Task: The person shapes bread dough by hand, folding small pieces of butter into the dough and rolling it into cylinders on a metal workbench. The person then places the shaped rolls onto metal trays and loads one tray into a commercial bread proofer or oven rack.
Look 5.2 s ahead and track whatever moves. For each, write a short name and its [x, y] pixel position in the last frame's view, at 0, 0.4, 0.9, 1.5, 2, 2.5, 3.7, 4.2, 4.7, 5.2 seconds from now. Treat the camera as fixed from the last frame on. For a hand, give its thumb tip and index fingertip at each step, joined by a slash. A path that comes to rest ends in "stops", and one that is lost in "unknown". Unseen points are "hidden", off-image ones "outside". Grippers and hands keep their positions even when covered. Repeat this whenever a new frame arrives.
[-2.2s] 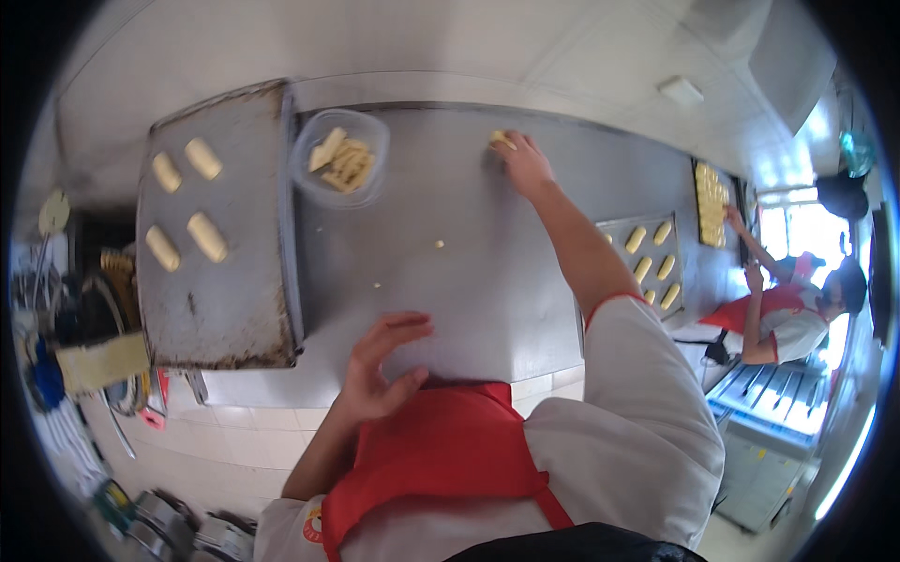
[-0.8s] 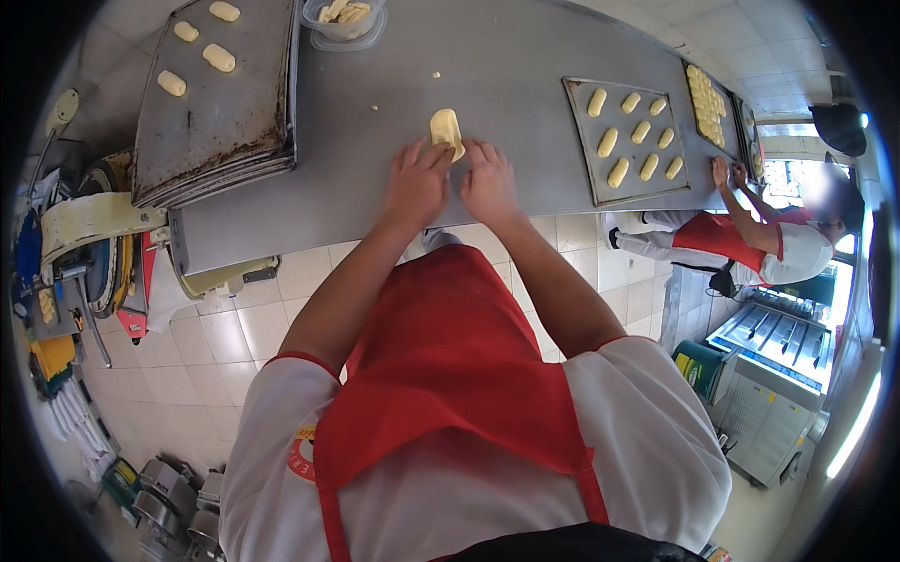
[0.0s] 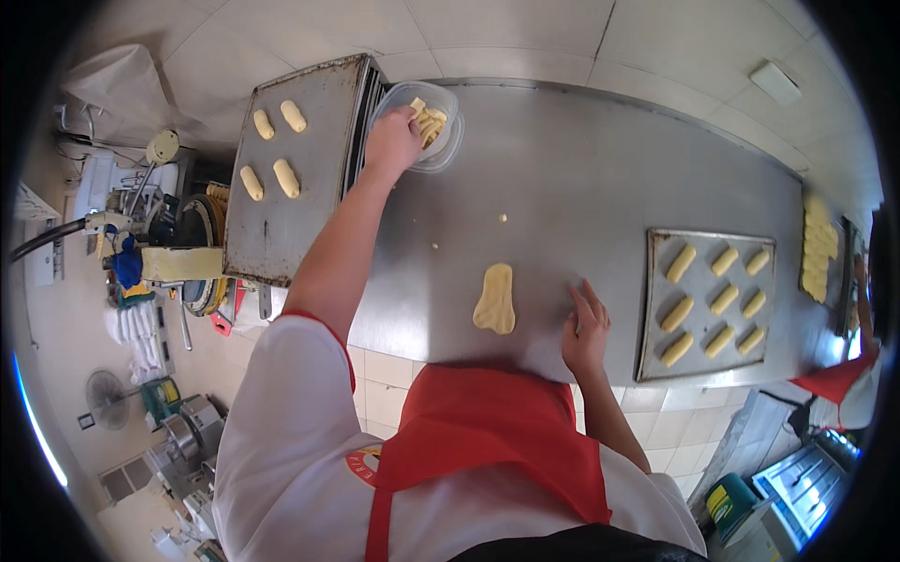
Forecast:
small butter sticks: [418, 108] [416, 108] [416, 141] [505, 270] hidden hidden hidden hidden hidden hidden
left hand: [418, 124]/[414, 116] [417, 109]/[406, 102] [400, 134]/[404, 125] [486, 259]/[489, 240] [491, 283]/[492, 260] [491, 285]/[490, 257] [497, 306]/[501, 280] [487, 316]/[498, 287] [490, 314]/[498, 288] [491, 324]/[500, 298]
right hand: [574, 317]/[572, 288] [576, 255]/[570, 237] [427, 136]/[425, 130] [509, 276]/[513, 263] [501, 289]/[507, 268] [496, 298]/[497, 276] [504, 312]/[510, 284] [500, 326]/[507, 293] stops

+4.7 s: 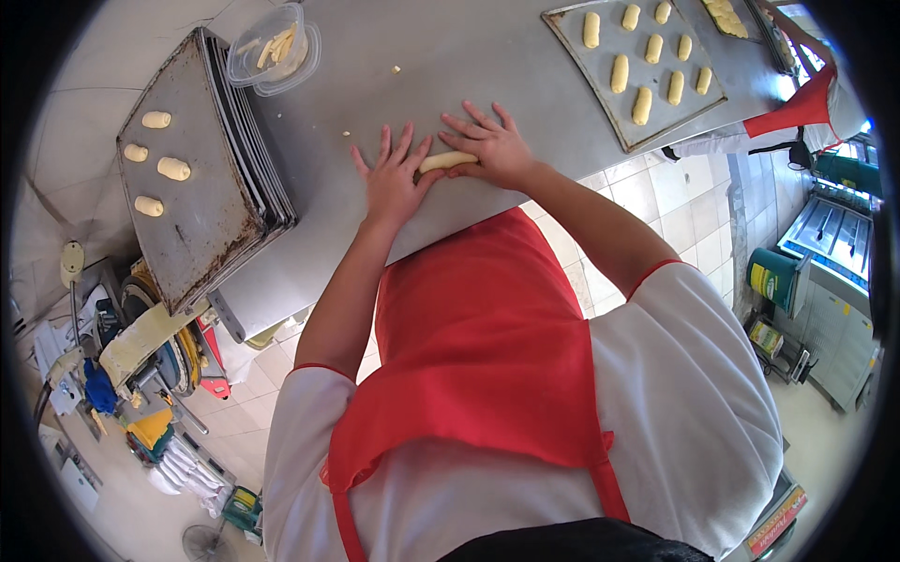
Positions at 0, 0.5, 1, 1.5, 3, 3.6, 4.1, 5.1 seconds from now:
dough piece shaped into a roll: [449, 162] [453, 164] [458, 175] [451, 177] [199, 224] [207, 221] [259, 189] [457, 120]
dark-edged baking tray with a few rolls: [187, 176] [187, 176] [187, 176] [187, 176] [204, 168] [188, 189] [204, 158] [424, 82]
metal baking tray with nine rolls: [640, 70] [640, 70] [640, 70] [640, 70] [640, 70] [640, 70] [640, 70] [649, 158]
left hand: [440, 172]/[432, 143] [447, 179]/[440, 150] [448, 200]/[429, 167] [445, 193]/[430, 165] [159, 242]/[154, 234] [129, 264]/[155, 244] [160, 276]/[166, 246] [304, 264]/[307, 220]
right hand: [453, 180]/[444, 140] [459, 178]/[446, 140] [470, 190]/[469, 158] [472, 181]/[462, 157] [190, 164]/[192, 128] [232, 115]/[246, 110] [689, 120]/[683, 121] [660, 228]/[651, 211]

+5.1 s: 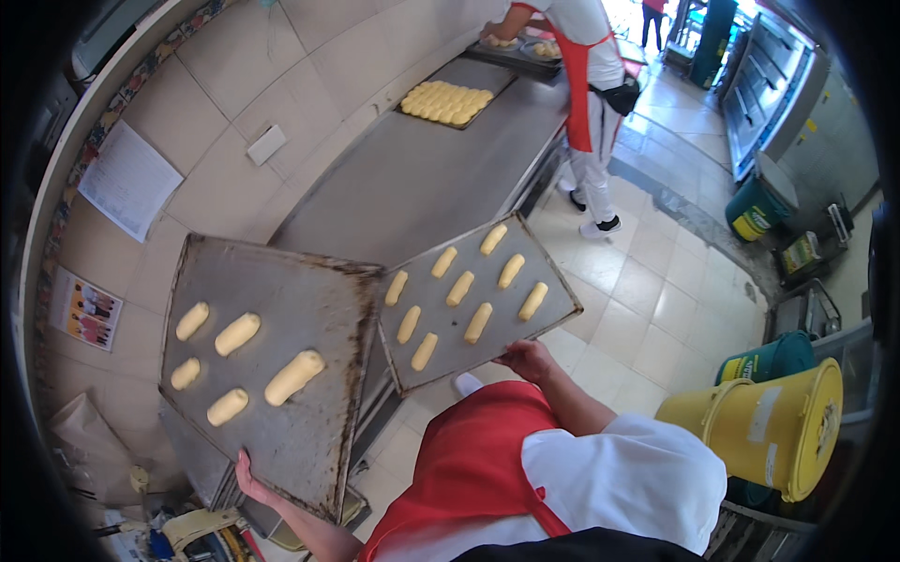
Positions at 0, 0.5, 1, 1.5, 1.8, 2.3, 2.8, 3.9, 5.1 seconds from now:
dough piece shaped into a roll: [294, 378] [592, 297] [767, 223] [788, 160] [785, 121] [749, 63] [719, 40] outside outside
dark-edged baking tray with a few rolls: [264, 368] [617, 278] [771, 238] [793, 174] [788, 134] [750, 75] [717, 47] outside outside
metal baking tray with nine rolls: [471, 299] [633, 347] [756, 379] [785, 292] [796, 251] [786, 163] [755, 113] [646, 25] outside
left hand: [239, 460]/[239, 443] [558, 352]/[561, 315] [757, 226]/[756, 223] [780, 153]/[780, 154] [778, 116]/[778, 118] [748, 64]/[745, 65] [719, 42]/[715, 42] outside outside
right hand: [512, 345]/[499, 338] [656, 411]/[648, 396] [730, 372]/[730, 364] [774, 291]/[773, 283] [779, 254]/[778, 247] [772, 166]/[765, 160] [749, 119]/[742, 117] [667, 29]/[660, 28] outside

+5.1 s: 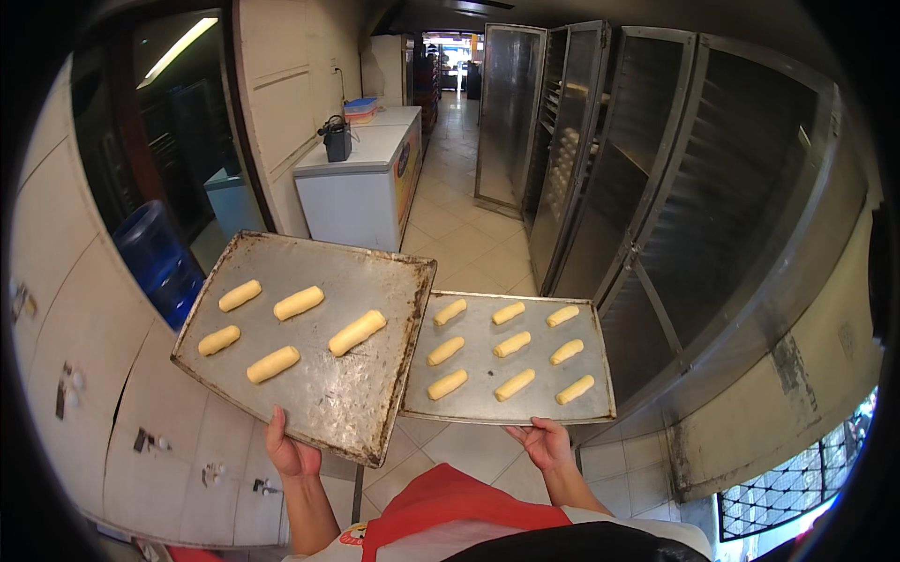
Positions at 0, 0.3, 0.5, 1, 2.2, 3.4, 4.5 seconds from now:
dough piece shaped into a roll: [357, 332] [383, 207] [385, 167] [390, 147] [435, 133] [428, 139] [549, 107]
dark-edged baking tray with a few rolls: [309, 341] [344, 226] [352, 182] [370, 156] [423, 135] [415, 141] [556, 118]
metal baking tray with nine rolls: [509, 357] [511, 276] [503, 227] [487, 104] [537, 108] [552, 117] [576, 132]
left hand: [278, 408]/[283, 382] [305, 258]/[315, 248] [322, 202]/[331, 195] [348, 168]/[353, 168] [397, 125]/[407, 127] [388, 130]/[395, 134] [526, 94]/[530, 95]
right hand: [535, 421]/[529, 404] [533, 323]/[528, 310] [520, 258]/[518, 249] [493, 120]/[494, 115] [526, 101]/[532, 101] [537, 108]/[543, 109] [487, 353]/[486, 359]

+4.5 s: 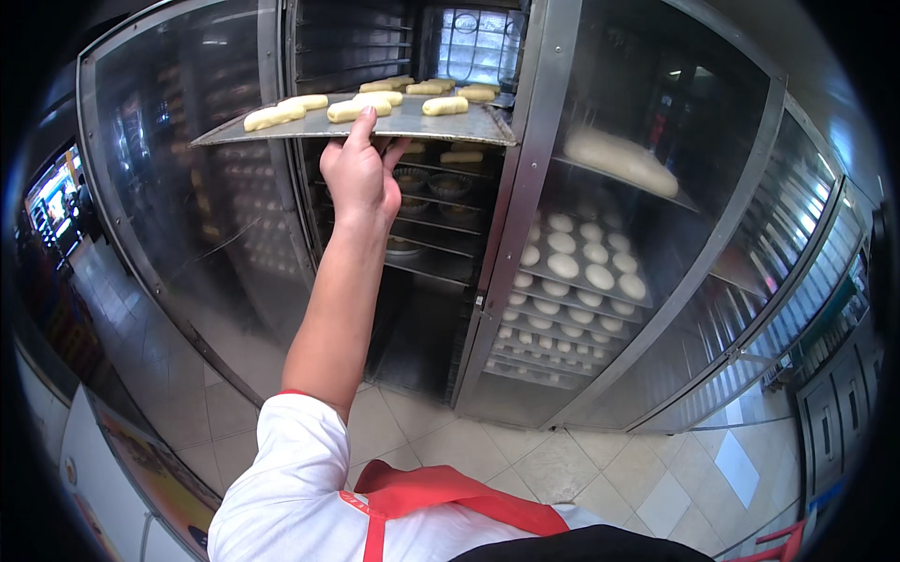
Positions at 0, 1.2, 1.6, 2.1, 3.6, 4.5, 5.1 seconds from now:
dough piece shaped into a roll: [359, 108] [400, 102] [433, 99] [433, 99] hidden hidden hidden
dark-edged baking tray with a few rolls: [363, 124] [403, 111] [426, 104] [426, 104] hidden hidden hidden
metal-framed proofer door: [194, 218] [194, 218] [194, 218] [192, 219] [335, 273] [377, 248] [397, 243]
left hand: [368, 108]/[369, 104] [396, 100]/[401, 98] [377, 170]/[388, 194] [158, 311]/[139, 317] [409, 384]/[410, 381] [444, 332]/[440, 329] [450, 388]/[446, 382]
right hand: [547, 505]/[546, 506] [483, 484]/[484, 478] [486, 493]/[487, 485] [483, 472]/[487, 469] [411, 422]/[430, 398] [505, 538]/[513, 535] [548, 544]/[554, 545]

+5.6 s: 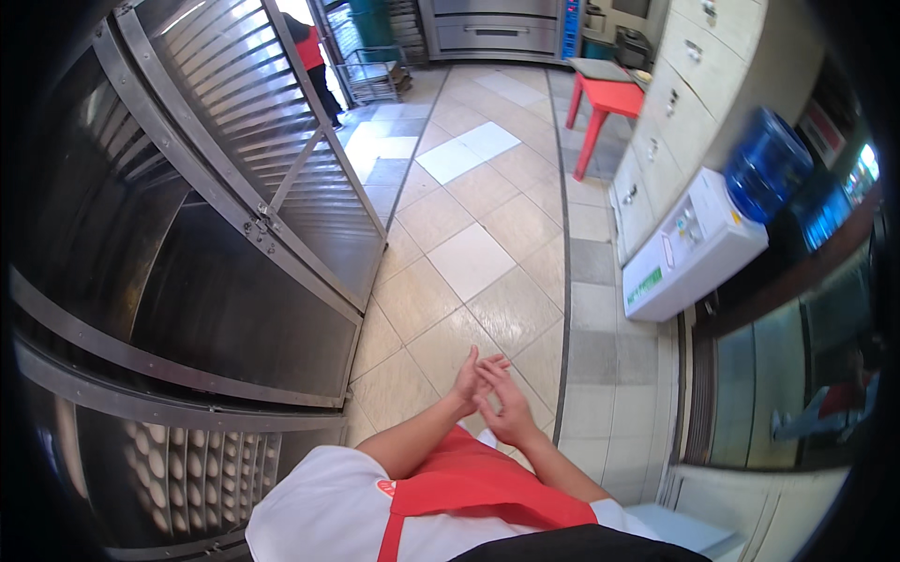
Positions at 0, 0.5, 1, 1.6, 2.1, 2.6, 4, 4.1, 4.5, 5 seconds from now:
left hand: [474, 352]/[503, 360] [531, 201]/[533, 207] [589, 83]/[599, 82] [519, 16]/[523, 8] [532, 15]/[533, 15] [542, 6]/[543, 9] [652, 32]/[657, 36] [658, 31]/[666, 37] unknown
right hand: [478, 405]/[482, 374] [606, 279]/[609, 277] [601, 34]/[594, 44] outside/[520, 1] [534, 1]/outside outside [658, 20]/[657, 22] [667, 21]/[666, 23] [698, 39]/[695, 39] [734, 61]/[730, 60]

